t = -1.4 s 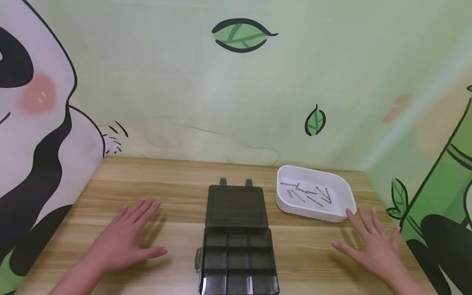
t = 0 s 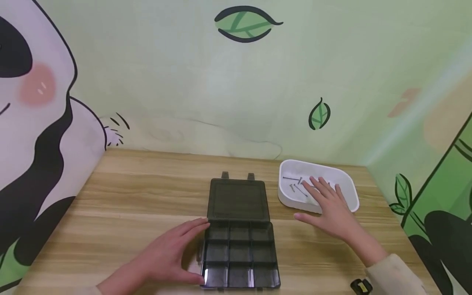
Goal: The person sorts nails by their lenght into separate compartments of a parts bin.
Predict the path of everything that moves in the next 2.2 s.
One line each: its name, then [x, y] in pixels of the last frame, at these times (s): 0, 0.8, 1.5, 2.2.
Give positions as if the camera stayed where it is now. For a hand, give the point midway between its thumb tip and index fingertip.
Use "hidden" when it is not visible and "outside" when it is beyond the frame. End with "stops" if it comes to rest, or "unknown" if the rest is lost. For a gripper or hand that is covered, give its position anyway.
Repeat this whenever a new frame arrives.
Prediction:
right hand: [292, 195] [287, 186] [286, 176] [284, 176]

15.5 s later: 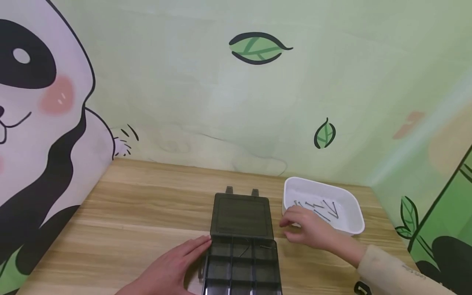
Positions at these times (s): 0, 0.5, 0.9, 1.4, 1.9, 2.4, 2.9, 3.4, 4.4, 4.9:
short metal nail: [296, 203] [296, 203] [296, 203] [296, 203] [296, 203] [296, 203] [294, 203] [293, 204] [290, 199] [278, 210]
right hand: [276, 222] [289, 203] [294, 198] [293, 197] [290, 200] [288, 201] [285, 201] [286, 200] [284, 196] [272, 205]

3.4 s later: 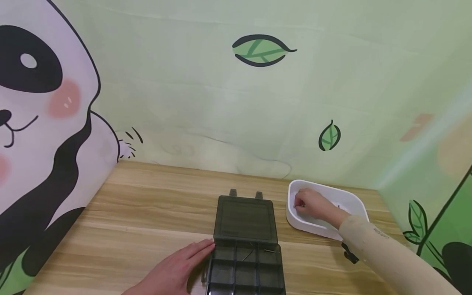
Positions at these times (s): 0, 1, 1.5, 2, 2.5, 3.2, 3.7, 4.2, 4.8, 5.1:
short metal nail: [297, 207] [294, 202] [282, 213] [272, 236] [270, 247] [268, 250] stops
right hand: [290, 203] [288, 199] [276, 209] [270, 230] [269, 240] [280, 229] [294, 215] [307, 204] stops

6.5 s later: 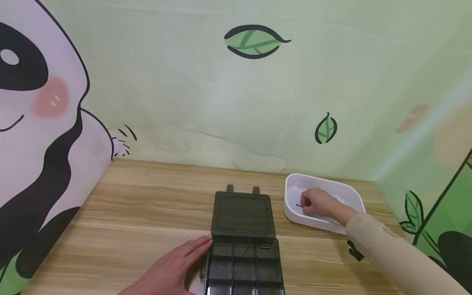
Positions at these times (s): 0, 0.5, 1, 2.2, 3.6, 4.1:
medium-length metal nail: [301, 206] [299, 196] [284, 196] [246, 242] [242, 250] [242, 250]
right hand: [296, 203] [295, 195] [281, 195] [246, 232] [254, 227] [272, 214]

